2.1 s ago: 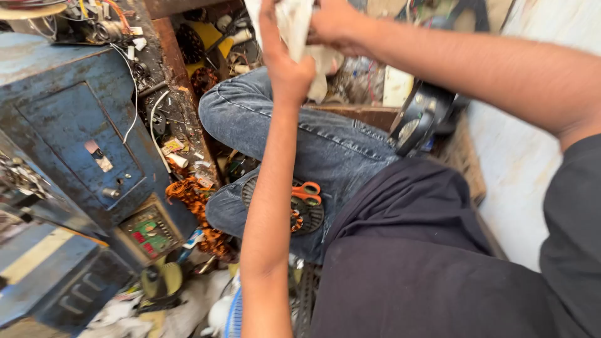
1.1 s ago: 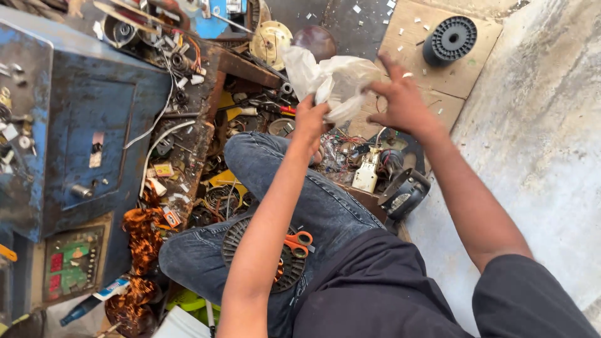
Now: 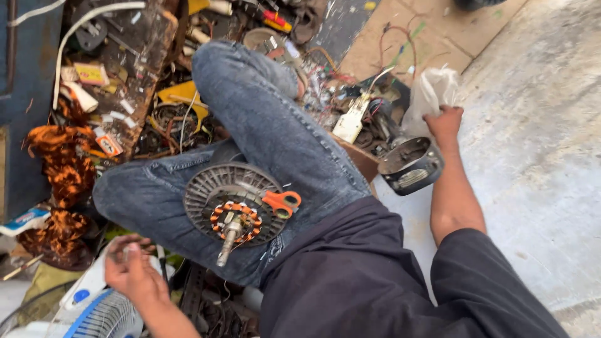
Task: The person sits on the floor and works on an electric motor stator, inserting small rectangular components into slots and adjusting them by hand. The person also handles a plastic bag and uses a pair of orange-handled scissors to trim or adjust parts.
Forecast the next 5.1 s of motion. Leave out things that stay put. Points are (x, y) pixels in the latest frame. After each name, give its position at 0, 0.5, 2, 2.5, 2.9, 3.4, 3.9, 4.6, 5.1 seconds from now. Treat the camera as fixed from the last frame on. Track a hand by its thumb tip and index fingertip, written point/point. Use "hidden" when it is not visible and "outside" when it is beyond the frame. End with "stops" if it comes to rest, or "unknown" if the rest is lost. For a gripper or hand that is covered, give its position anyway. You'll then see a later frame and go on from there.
small white plastic bag: (432, 99) (414, 90) stops
large translucent plastic bag: hidden hidden hidden hidden hidden hidden hidden (264, 38) (295, 12)
left hand: (136, 242)/(129, 238) (164, 250)/(180, 247) unknown
right hand: (418, 108)/(437, 97) (290, 67)/(277, 48) (188, 8)/(175, 12) (195, 6)/(180, 10) (203, 3)/(188, 7) (259, 13)/(248, 19) (250, 8)/(231, 18) (284, 20)/(269, 16) outside

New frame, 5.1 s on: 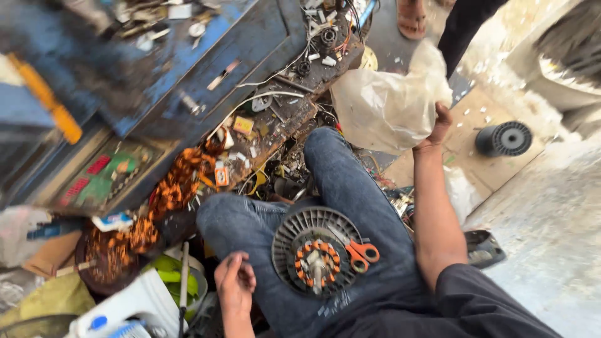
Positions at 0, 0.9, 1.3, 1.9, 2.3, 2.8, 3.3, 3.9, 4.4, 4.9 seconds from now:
large translucent plastic bag: (390, 103) (290, 290) outside outside outside outside outside outside outside outside
left hand: (236, 253)/(245, 255) (200, 220)/(208, 189) outside outside outside outside outside outside outside outside
right hand: (439, 104)/(422, 83) (369, 316)/(328, 293) (263, 316)/(243, 313) outside outside/(285, 325) (270, 316)/(249, 304) outside outside outside outside

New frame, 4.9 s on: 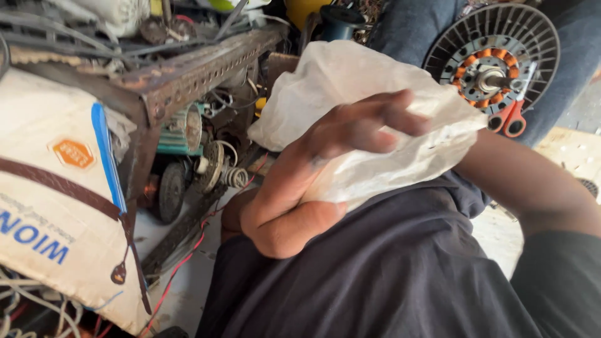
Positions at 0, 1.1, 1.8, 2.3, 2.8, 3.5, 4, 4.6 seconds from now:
large translucent plastic bag: (366, 108) (271, 114) (289, 103) stops
copper-wound motor stator with shaft: (486, 77) (486, 77) (486, 77) (496, 75) (496, 90) (494, 80) (530, 68) (562, 65)
left hand: (328, 208)/(376, 145) (302, 134)/(298, 125) (342, 112)/(341, 103) (500, 107)/(518, 74) (511, 42)/(507, 56) (509, 33)/(503, 61) (489, 52)/(493, 26) (525, 121)/(522, 112)
right hand: (349, 145)/(347, 137) outside/(554, 32) (563, 83)/(566, 74) (529, 92)/(545, 79) (527, 96)/(535, 95) (534, 96)/(542, 91) (527, 98)/(536, 97) (507, 135)/(507, 134)

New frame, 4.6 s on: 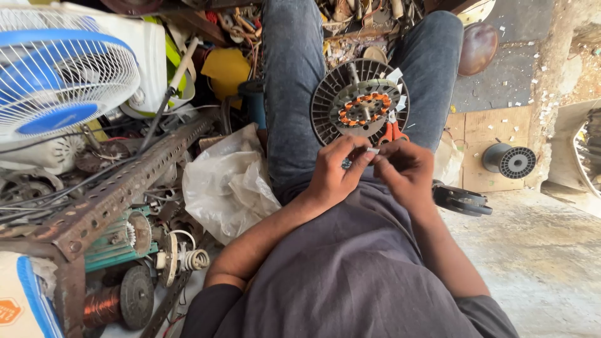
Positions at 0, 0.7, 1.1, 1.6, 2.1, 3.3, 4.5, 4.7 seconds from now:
copper-wound motor stator with shaft: (363, 105) (363, 105) (363, 105) (372, 95) (360, 85) (353, 102) (357, 103) (358, 104)
small white insulation strip: (373, 151) (361, 161) (380, 122) hidden hidden hidden hidden hidden
left hand: (372, 152)/(368, 145) (355, 164)/(352, 167) (362, 120)/(363, 111) (373, 104)/(372, 72) (368, 105)/(350, 65) (326, 115)/(315, 97) (320, 116)/(313, 98) (320, 116)/(313, 98)
right hand: (380, 157)/(380, 155) (361, 162)/(368, 167) (376, 128)/(386, 122) (376, 112)/(385, 101) (374, 99)/(384, 82) (389, 101)/(392, 87) (383, 102)/(387, 97) (383, 103)/(386, 98)

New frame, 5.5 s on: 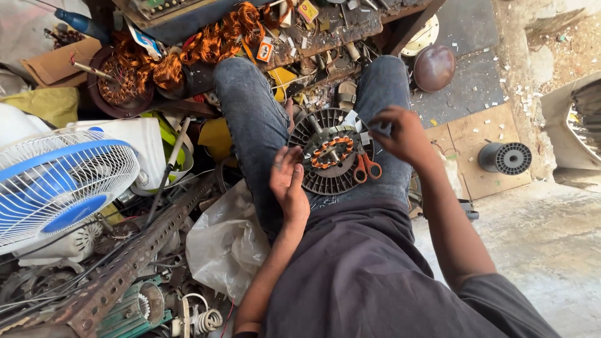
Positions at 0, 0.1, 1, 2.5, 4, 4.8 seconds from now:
small white insulation strip: hidden (366, 139) (364, 146) hidden (337, 194) hidden
left hand: (299, 166)/(287, 147) (299, 168)/(284, 150) (350, 176)/(347, 165) (330, 176)/(326, 173) (337, 196)/(334, 197) (326, 158)/(318, 137)
right hand: (372, 132)/(369, 122) (372, 144)/(369, 132) (369, 149)/(370, 146) (391, 142)/(389, 132) (345, 198)/(340, 194) (342, 142)/(345, 140)

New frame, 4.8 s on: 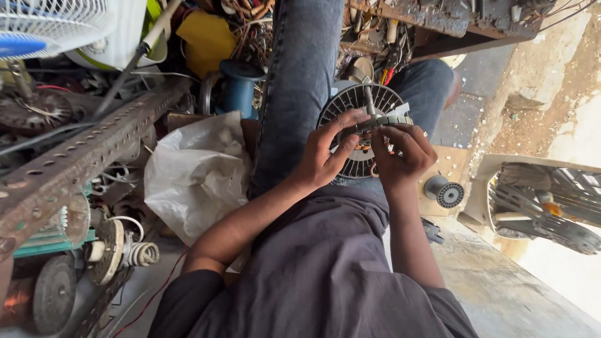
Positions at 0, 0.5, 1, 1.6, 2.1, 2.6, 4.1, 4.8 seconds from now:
copper-wound motor stator with shaft: (376, 127) (367, 126) (376, 124) (381, 140) (371, 137) (377, 136) (379, 128) (379, 128)
small white insulation strip: hidden hidden hidden hidden (401, 137) (399, 150) (380, 161) (364, 171)
left hand: (357, 136)/(361, 110) (370, 132)/(363, 105) (363, 126)/(359, 98) (370, 131)/(363, 95) (351, 130)/(349, 114) (353, 133)/(349, 112) (376, 165)/(375, 162) (364, 170)/(363, 174)
right hand: (377, 128)/(384, 128) (379, 130)/(383, 122) (399, 130)/(409, 113) (401, 133)/(407, 125) (404, 145)/(405, 141) (406, 153)/(407, 148) (392, 159)/(393, 155) (370, 188)/(377, 187)

